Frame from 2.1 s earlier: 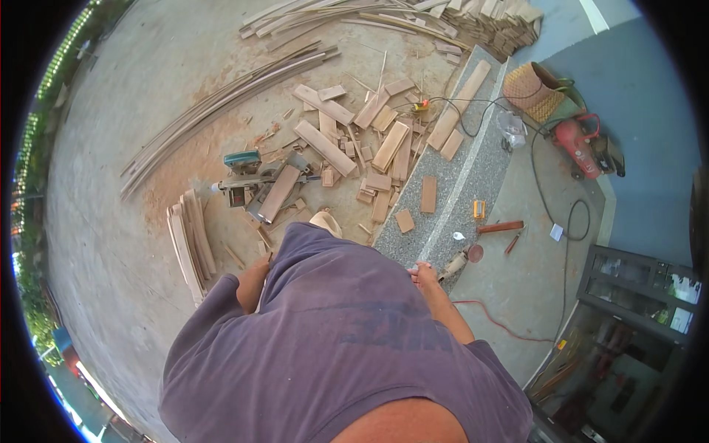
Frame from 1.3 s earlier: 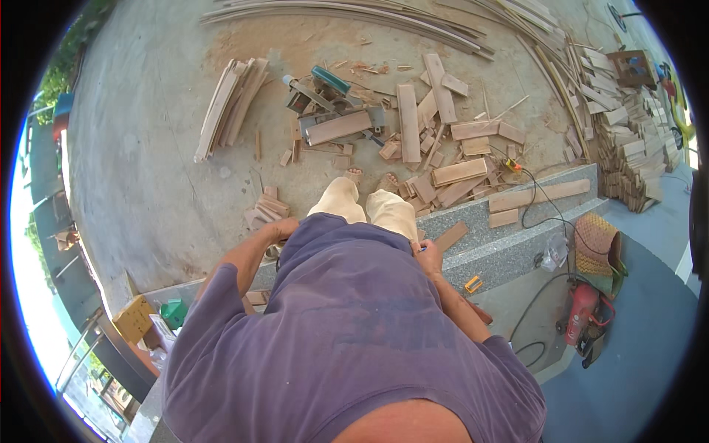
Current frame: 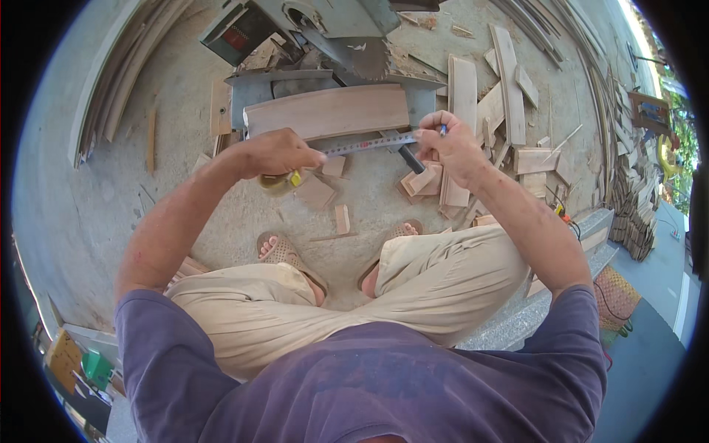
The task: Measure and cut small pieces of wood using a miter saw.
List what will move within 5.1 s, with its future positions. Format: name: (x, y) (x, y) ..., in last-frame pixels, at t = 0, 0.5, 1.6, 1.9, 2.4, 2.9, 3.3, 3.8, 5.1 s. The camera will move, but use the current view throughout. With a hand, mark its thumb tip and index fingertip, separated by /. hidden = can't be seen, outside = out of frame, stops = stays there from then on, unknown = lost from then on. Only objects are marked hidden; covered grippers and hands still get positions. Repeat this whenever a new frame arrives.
yellow tape measure: (277, 178) (213, 156) (220, 142) (221, 147) (221, 149) (220, 149) (234, 181) (254, 221) (254, 221)
blue pencil: (442, 131) (413, 89) (359, 116) (347, 102) (350, 96) (351, 97) (429, 172) (503, 212) hidden
wide wooden board: (327, 113) (327, 113) (327, 113) (327, 113) (327, 113) (327, 113) (327, 113) (318, 109) (326, 65)
left hand: (323, 162)/(299, 177) (240, 124)/(225, 132) (243, 115)/(231, 122) (245, 116)/(233, 122) (245, 115)/(234, 122) (246, 117)/(235, 123) (281, 209)/(266, 207) (270, 142)/(263, 117) (282, 70)/(266, 63)
right hand: (415, 135)/(422, 132) (400, 90)/(407, 85) (339, 115)/(335, 108) (330, 105)/(329, 100) (333, 99)/(334, 97) (332, 99)/(334, 97) (420, 170)/(416, 164) (486, 200)/(478, 187) unknown

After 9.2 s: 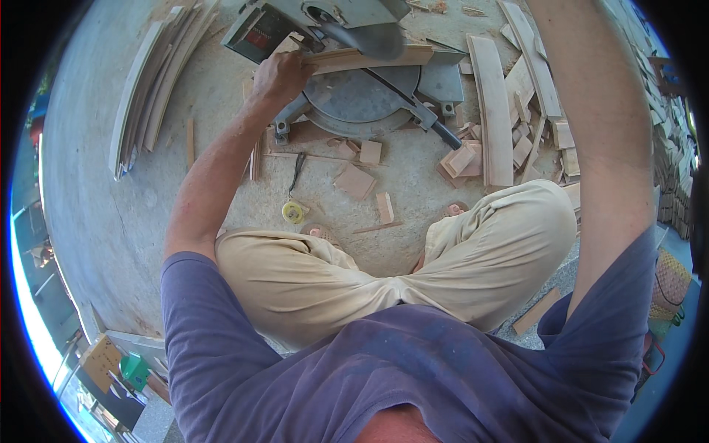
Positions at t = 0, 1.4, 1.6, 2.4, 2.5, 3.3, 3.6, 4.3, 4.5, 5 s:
wide wooden board: (354, 60) (330, 63) (329, 63) (327, 63) (328, 63) (326, 65) (333, 64) (343, 66) (357, 75) (270, 175)
miter saw: (354, 44) (377, 49) (381, 51) (388, 53) (388, 53) (387, 51) (384, 50) (358, 50) (358, 53) (350, 51)
left hand: (315, 65)/(299, 66) (314, 67)/(298, 67) (314, 67)/(299, 67) (313, 67)/(300, 63) (314, 68)/(299, 63) (313, 69)/(301, 70) (325, 63)/(318, 59) (338, 67)/(329, 68) (351, 76)/(340, 77) (259, 169)/(254, 175)
right hand: outside outside outside outside outside (472, 1)/outside (468, 2)/outside (476, 6)/outside (476, 6)/outside outside

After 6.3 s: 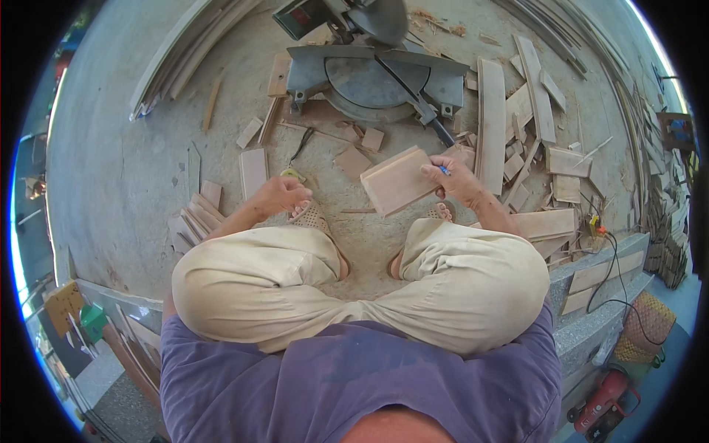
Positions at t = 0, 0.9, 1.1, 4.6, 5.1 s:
blue pencil: (443, 169) (498, 189) (504, 191) hidden hidden
short grooved wooden piece: (399, 181) (261, 186) stops
left hand: (306, 192)/(300, 198) (285, 190)/(288, 185) (267, 195)/(272, 190) (240, 193)/(237, 179) (248, 143)/(241, 138)
right hand: (421, 164)/(418, 169) (492, 172)/(485, 177) (490, 189)/(483, 189) (620, 341)/(630, 235) (609, 235)/(602, 212)

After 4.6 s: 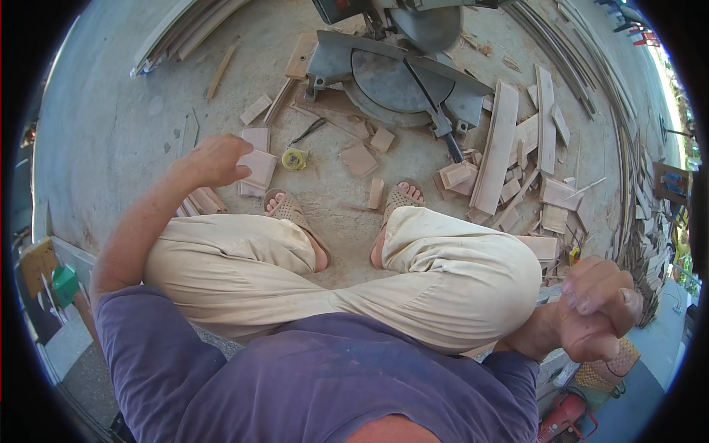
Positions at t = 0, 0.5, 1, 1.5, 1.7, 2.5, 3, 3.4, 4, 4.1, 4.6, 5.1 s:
blue pencil: hidden hidden (481, 166) (412, 175) (373, 169) (502, 204) (398, 172) (364, 176) stops
left hand: (242, 174)/(239, 158) (256, 122)/(249, 114) (290, 51)/(277, 57) (302, 55)/(299, 71) (301, 61)/(294, 70) (447, 224)/(447, 210) (368, 189)/(366, 179) (348, 173)/(341, 167) (304, 49)/(299, 67) (304, 49)/(299, 67) (305, 45)/(295, 62) (303, 45)/(293, 62)
right hand: (600, 369)/(623, 291) (609, 290)/(608, 271) (472, 156)/(467, 158) (403, 180)/(408, 182) (368, 177)/(371, 166) (495, 201)/(500, 195) (385, 155)/(379, 165) (447, 158)/(439, 161) (438, 151)/(438, 160) (437, 152)/(439, 160) (430, 155)/(435, 166) (433, 155)/(433, 168)

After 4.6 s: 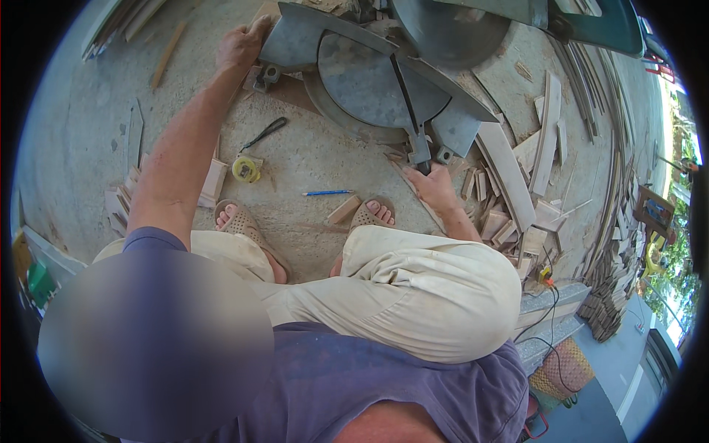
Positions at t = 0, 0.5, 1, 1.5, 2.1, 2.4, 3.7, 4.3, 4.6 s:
miter saw: (390, 61) (393, 58) (392, 63) (399, 75) (403, 75) (406, 87) stops
left hand: (269, 19)/(258, 39) (268, 19)/(256, 39) (264, 18)/(254, 38) (268, 30)/(266, 50) (271, 42)/(267, 59) stops
right hand: (409, 169)/(413, 181) (413, 170)/(410, 183) (407, 175)/(408, 183) (424, 168)/(425, 172) (376, 165)/(377, 173) (385, 162)/(390, 176) (368, 171)/(373, 175) (365, 164)/(369, 178) (372, 165)/(378, 180)

